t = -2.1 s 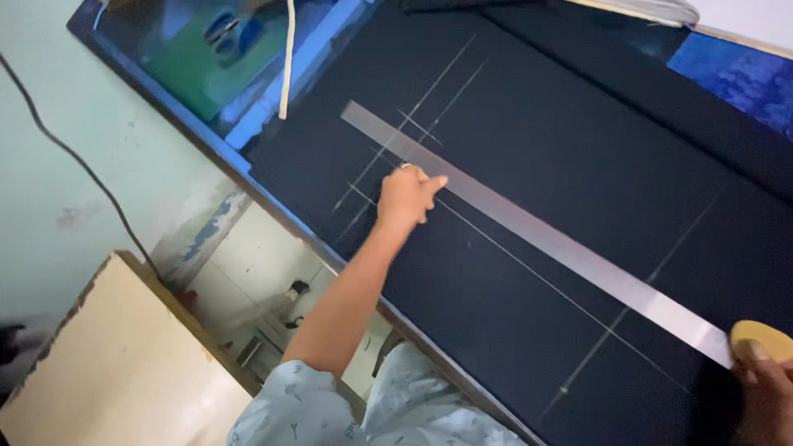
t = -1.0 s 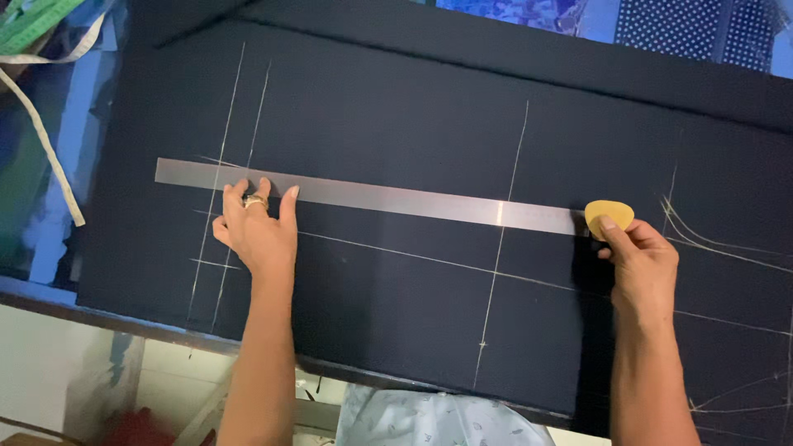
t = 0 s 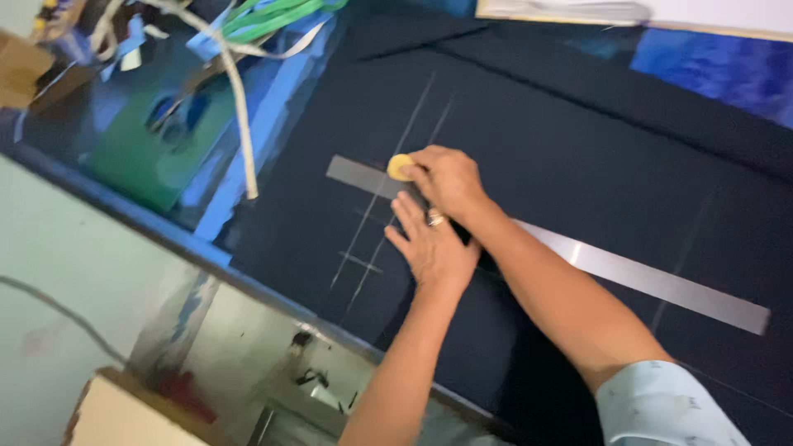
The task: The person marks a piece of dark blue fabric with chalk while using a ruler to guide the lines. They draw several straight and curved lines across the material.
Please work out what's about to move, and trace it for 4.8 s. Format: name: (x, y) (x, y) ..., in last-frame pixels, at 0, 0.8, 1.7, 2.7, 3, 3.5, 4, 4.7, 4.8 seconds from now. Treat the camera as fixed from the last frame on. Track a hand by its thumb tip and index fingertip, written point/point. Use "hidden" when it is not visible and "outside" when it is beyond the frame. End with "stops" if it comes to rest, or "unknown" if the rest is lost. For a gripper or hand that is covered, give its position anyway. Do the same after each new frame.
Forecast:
long clear plastic ruler: (535, 243) (527, 232) (485, 226) (571, 296) (584, 279) (591, 268) (585, 262) (592, 264) (573, 269)
yellow tailor's chalk: (401, 166) (621, 243) (748, 343) outside outside outside outside (595, 329) (585, 421)
left hand: (477, 241)/(434, 209) (494, 223)/(430, 199) (358, 171)/(362, 187) (532, 288)/(513, 285) (548, 270)/(525, 269) (549, 255)/(525, 254) (569, 252)/(547, 256) (534, 246)/(519, 248) (530, 243)/(501, 236)
right hand: (406, 168)/(405, 162) (638, 250)/(621, 248) (762, 350)/(746, 332) outside outside outside outside (598, 333)/(583, 315) (606, 426)/(596, 407)

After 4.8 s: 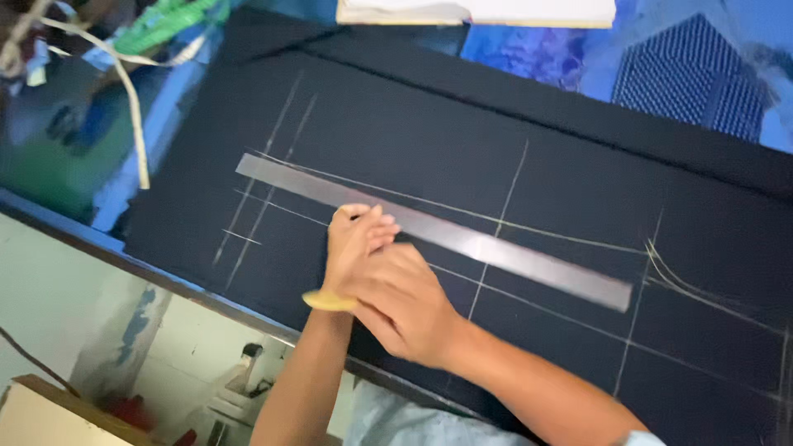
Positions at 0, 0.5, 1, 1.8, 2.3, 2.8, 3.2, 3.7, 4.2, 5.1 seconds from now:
long clear plastic ruler: (428, 228) (170, 277) (204, 221) (452, 321) (493, 364) (511, 388) (517, 396) (522, 395) (534, 399) (527, 409)
yellow tailor's chalk: (328, 300) (495, 256) (448, 298) (751, 296) (626, 325) (579, 378) (583, 380) (590, 375) (612, 390) outside
left hand: (381, 206)/(370, 207) (143, 275)/(171, 277) (243, 277)/(246, 266) (457, 374)/(450, 390) (491, 409)/(476, 399) (511, 440)/(493, 417) (518, 445)/(492, 413) (518, 442)/(497, 410) (535, 434)/(513, 405) (534, 428)/(510, 403)
right hand: (345, 303)/(340, 290) (497, 265)/(489, 258) (450, 305)/(445, 299) (751, 305)/(761, 309) (631, 337)/(619, 320) (589, 388)/(581, 379) (595, 392)/(584, 381) (604, 383)/(595, 375) (624, 401)/(614, 391) outside

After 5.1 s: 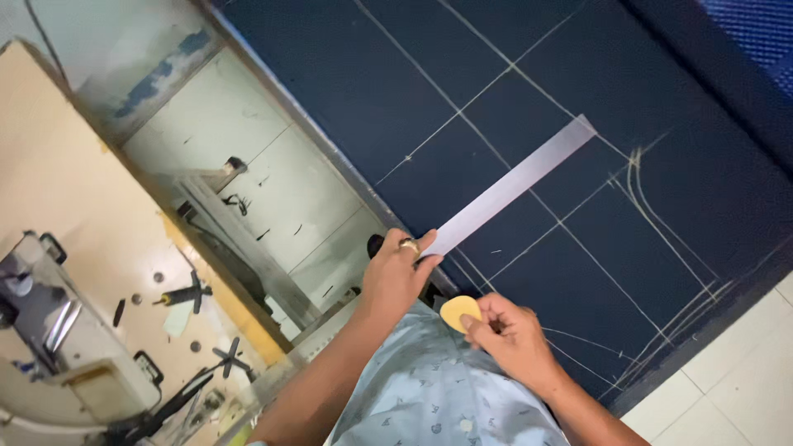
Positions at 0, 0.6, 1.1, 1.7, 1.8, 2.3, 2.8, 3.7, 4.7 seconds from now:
long clear plastic ruler: (440, 243) (443, 238) (442, 238) (371, 128) (341, 158) (409, 228) (403, 223) (388, 177) (357, 110)
yellow tailor's chalk: (461, 312) (479, 247) (474, 248) (468, 245) (482, 256) (577, 353) (559, 348) (514, 304) (454, 224)
left hand: (436, 258)/(428, 233) (437, 258)/(434, 233) (437, 258)/(434, 231) (362, 163)/(345, 140) (333, 127)/(319, 107) (405, 214)/(385, 203) (398, 206)/(376, 198) (390, 171)/(369, 158) (367, 117)/(348, 111)
right hand: (465, 319)/(478, 328) (480, 257)/(488, 260) (475, 256)/(484, 260) (468, 254)/(478, 253) (489, 270)/(500, 273) (575, 364)/(582, 363) (562, 355)/(564, 356) (515, 309)/(517, 308) (455, 229)/(459, 229)

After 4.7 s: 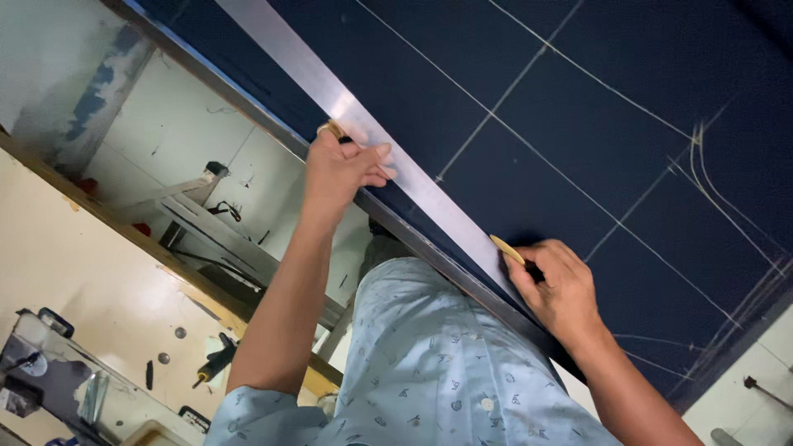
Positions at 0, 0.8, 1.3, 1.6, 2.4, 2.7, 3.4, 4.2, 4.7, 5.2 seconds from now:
long clear plastic ruler: (372, 136) (322, 82) (280, 58) (279, 54) (301, 67) (298, 65) (288, 65) (311, 75) (442, 197) (427, 201)
yellow tailor's chalk: (507, 250) (442, 178) (450, 184) (445, 199) (461, 218) (460, 215) (317, 16) (459, 191) (617, 299) (623, 293)
left hand: (388, 146)/(360, 136) (337, 87)/(312, 83) (280, 46)/(245, 70) (282, 49)/outside (301, 65)/outside (300, 63)/outside (344, 113)/(267, 35) (358, 114)/(275, 29) (383, 131)/(383, 141) (258, 20)/(239, 63)
right hand: (509, 256)/(514, 256) (444, 184)/(450, 184) (449, 192)/(455, 189) (440, 208)/(445, 193) (458, 226)/(461, 212) (457, 223)/(459, 209) (322, 31)/(337, 35) (451, 208)/(481, 208) (610, 304)/(613, 294) (615, 306)/(639, 297)

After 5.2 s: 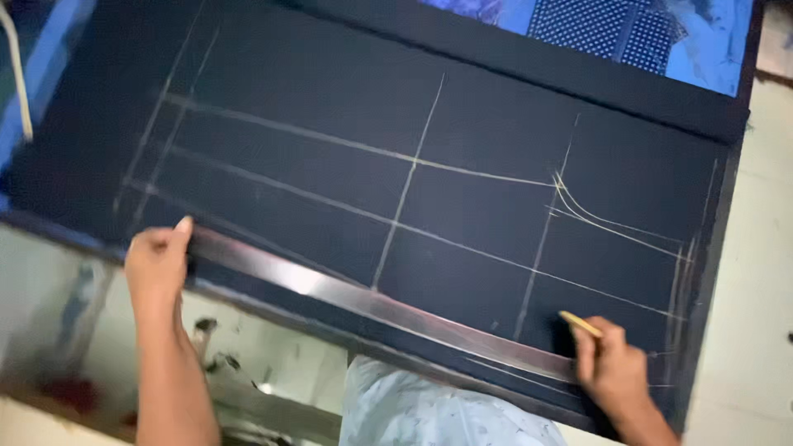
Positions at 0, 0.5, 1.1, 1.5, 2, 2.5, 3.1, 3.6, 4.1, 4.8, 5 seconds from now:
long clear plastic ruler: (378, 305) (155, 175) (489, 323) (492, 332) (490, 332) (356, 302) (343, 280) (348, 189) (347, 151) (343, 147) (314, 137)
yellow tailor's chalk: (580, 323) (411, 247) (556, 158) (553, 160) (545, 164) (495, 139) (434, 137) (568, 164) (565, 168) (456, 151) (440, 147)
left hand: (188, 222)/(179, 260) (144, 143)/(88, 94) (492, 330)/(477, 302) (497, 336)/(479, 309) (494, 334)/(478, 310) (361, 306)/(348, 279) (341, 295)/(328, 270) (311, 183)/(294, 183) (320, 140)/(301, 148) (325, 140)/(312, 143) (290, 128)/(270, 135)
right hand: (579, 338)/(593, 322) (411, 260)/(425, 264) (560, 159)/(561, 165) (557, 163)/(556, 164) (550, 167)/(544, 164) (498, 143)/(507, 153) (439, 145)/(443, 142) (574, 171)/(574, 165) (572, 175)/(567, 166) (459, 154)/(460, 151) (441, 153)/(443, 149)

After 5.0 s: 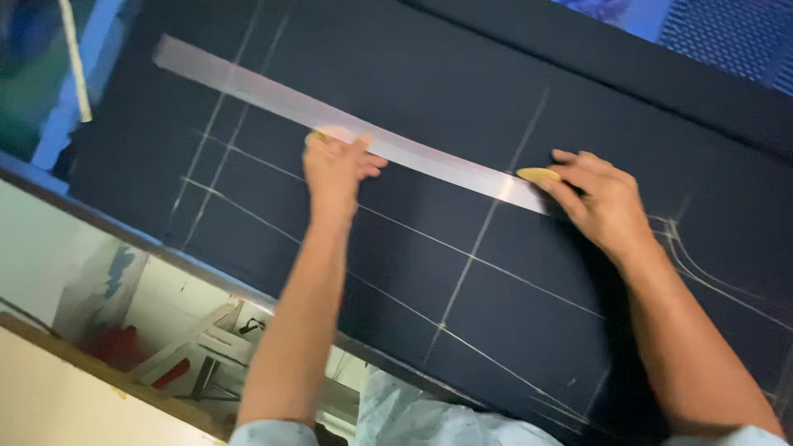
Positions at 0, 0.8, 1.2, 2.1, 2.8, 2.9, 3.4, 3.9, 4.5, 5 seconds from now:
long clear plastic ruler: (390, 146) (333, 128) (265, 102) (267, 94) (320, 260) (361, 311) (493, 443) outside outside outside
yellow tailor's chalk: (538, 176) (405, 132) (415, 135) (281, 79) (531, 307) (592, 378) outside outside outside outside
left hand: (366, 136)/(342, 140) (301, 111)/(282, 122) (209, 73)/(189, 78) (237, 78)/(229, 76) (290, 251)/(277, 247) (351, 308)/(340, 306) (488, 439)/(464, 431) outside outside outside
right hand: (538, 183)/(541, 178) (409, 137)/(408, 130) (420, 143)/(415, 132) (286, 88)/(287, 82) (535, 317)/(531, 308) (597, 385)/(592, 373) outside outside outside outside

